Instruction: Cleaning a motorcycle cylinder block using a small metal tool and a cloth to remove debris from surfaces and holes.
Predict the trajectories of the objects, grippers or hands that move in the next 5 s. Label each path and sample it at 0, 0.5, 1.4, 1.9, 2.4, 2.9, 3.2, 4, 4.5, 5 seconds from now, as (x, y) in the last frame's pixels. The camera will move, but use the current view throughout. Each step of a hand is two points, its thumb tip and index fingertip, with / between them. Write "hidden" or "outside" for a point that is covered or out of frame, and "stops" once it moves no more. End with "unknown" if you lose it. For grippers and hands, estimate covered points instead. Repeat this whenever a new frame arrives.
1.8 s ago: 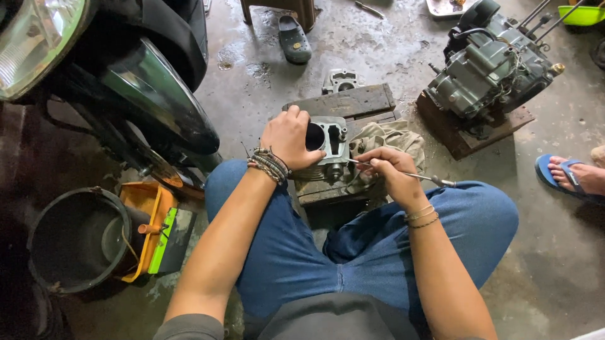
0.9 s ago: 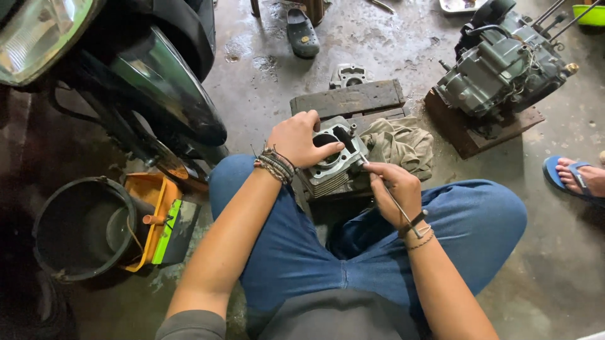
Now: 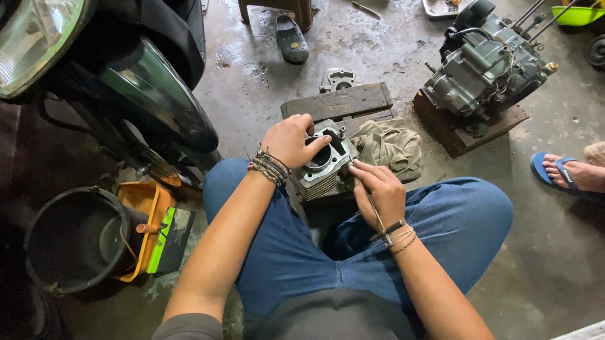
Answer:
T-handle metal tool: (372, 205) (375, 210) (373, 217) (376, 215) (376, 209) (381, 202) (375, 211) (372, 213) (376, 208) (378, 210)
right hand: (358, 179)/(349, 170) (357, 184)/(345, 177) (352, 192)/(340, 189) (356, 186)/(344, 182) (357, 181)/(345, 175) (363, 174)/(352, 170) (357, 181)/(344, 177) (352, 182)/(340, 178) (357, 179)/(346, 175) (359, 179)/(348, 177)

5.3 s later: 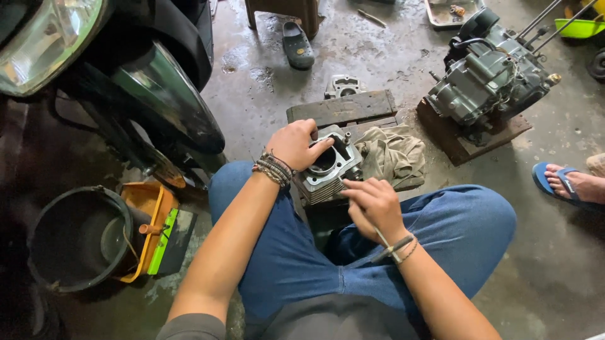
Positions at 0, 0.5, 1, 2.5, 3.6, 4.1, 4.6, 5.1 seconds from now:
T-handle metal tool: (373, 226) (378, 220) (387, 210) (385, 208) (382, 210) (379, 205) (379, 204) (378, 214)
right hand: (353, 197)/(342, 195) (358, 190)/(346, 191) (368, 181)/(356, 178) (365, 180)/(355, 177) (363, 182)/(353, 179) (363, 179)/(354, 176) (364, 180)/(354, 176) (358, 186)/(348, 184)

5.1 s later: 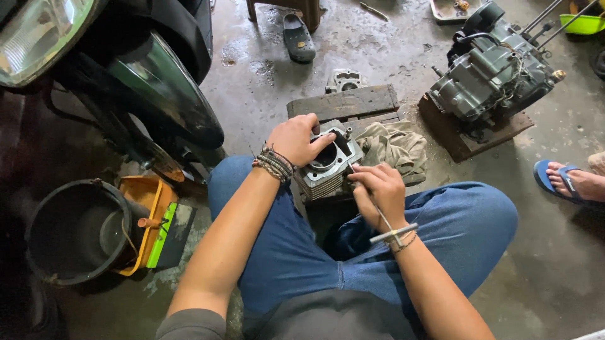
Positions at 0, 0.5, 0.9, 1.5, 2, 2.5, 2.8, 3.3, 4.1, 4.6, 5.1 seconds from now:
T-handle metal tool: (378, 210) (376, 212) (376, 214) (369, 229) (372, 220) (367, 228) (374, 223) (372, 229) (373, 228) (375, 225) (370, 225)
right hand: (358, 182)/(348, 179) (356, 184)/(346, 180) (355, 187)/(345, 186) (346, 199)/(338, 196) (354, 190)/(344, 188) (345, 199)/(336, 198) (353, 192)/(343, 191) (351, 197)/(341, 196) (352, 195)/(343, 194) (356, 192)/(348, 192) (351, 192)/(342, 190)

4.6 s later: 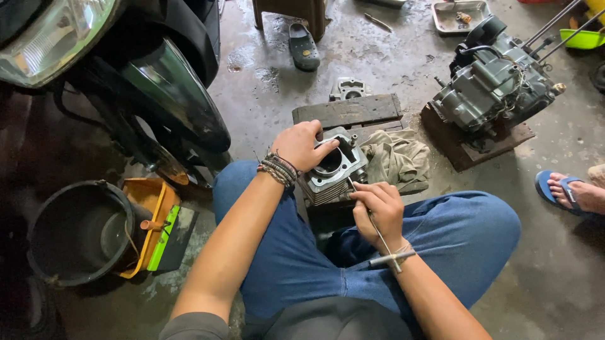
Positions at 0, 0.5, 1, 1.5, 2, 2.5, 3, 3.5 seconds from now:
T-handle metal tool: (377, 230) (372, 231) (377, 227) (370, 234) (371, 237) (382, 228) (390, 223) (395, 214)

